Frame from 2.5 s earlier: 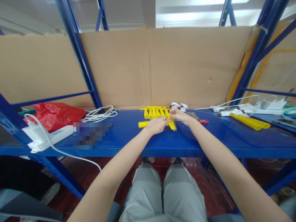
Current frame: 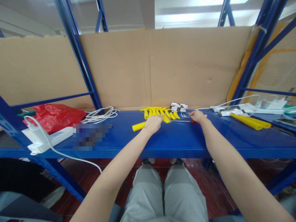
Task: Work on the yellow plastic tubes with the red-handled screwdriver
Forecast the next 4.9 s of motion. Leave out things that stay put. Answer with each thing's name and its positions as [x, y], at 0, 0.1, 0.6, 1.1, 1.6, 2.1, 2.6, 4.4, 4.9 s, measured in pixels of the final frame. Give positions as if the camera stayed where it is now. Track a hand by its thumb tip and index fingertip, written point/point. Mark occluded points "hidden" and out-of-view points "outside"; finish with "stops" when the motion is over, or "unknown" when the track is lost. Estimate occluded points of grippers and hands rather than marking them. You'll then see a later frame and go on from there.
yellow plastic scraper with tube handle: [150, 123] [150, 123] [149, 122] [146, 115] [147, 117] [150, 130] [151, 131] [150, 130] [149, 129]
left hand: [158, 120]/[162, 116] [159, 120]/[162, 115] [159, 118]/[162, 112] [154, 107]/[155, 103] [150, 101]/[146, 107] [161, 121]/[160, 120] [162, 123]/[161, 122] [161, 121]/[161, 120] [159, 121]/[159, 119]
right hand: [191, 117]/[188, 116] [191, 118]/[187, 117] [191, 119]/[189, 119] [190, 116]/[190, 115] [183, 111]/[184, 114] [171, 115]/[173, 117] [164, 120]/[166, 121] [192, 117]/[190, 118] [189, 121]/[190, 123]

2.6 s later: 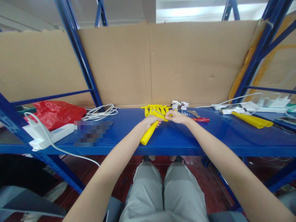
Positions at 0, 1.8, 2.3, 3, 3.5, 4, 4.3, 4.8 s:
red-handled screwdriver: [194, 120] [192, 120] [191, 120] [190, 120] stops
right hand: [164, 117]/[166, 119] [193, 115]/[191, 116] [190, 120]/[191, 121] [190, 122]/[190, 122] [187, 122]/[187, 122] stops

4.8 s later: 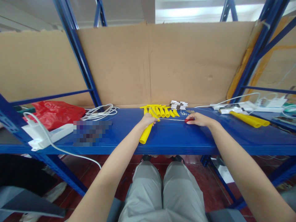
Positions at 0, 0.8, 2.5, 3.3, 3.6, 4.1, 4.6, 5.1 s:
red-handled screwdriver: [186, 120] [181, 119] [178, 112] stops
right hand: [185, 123]/[185, 123] [181, 120]/[182, 117] [185, 110]/[188, 107] [185, 109]/[188, 108] [185, 106]/[188, 108] [185, 109]/[189, 111] stops

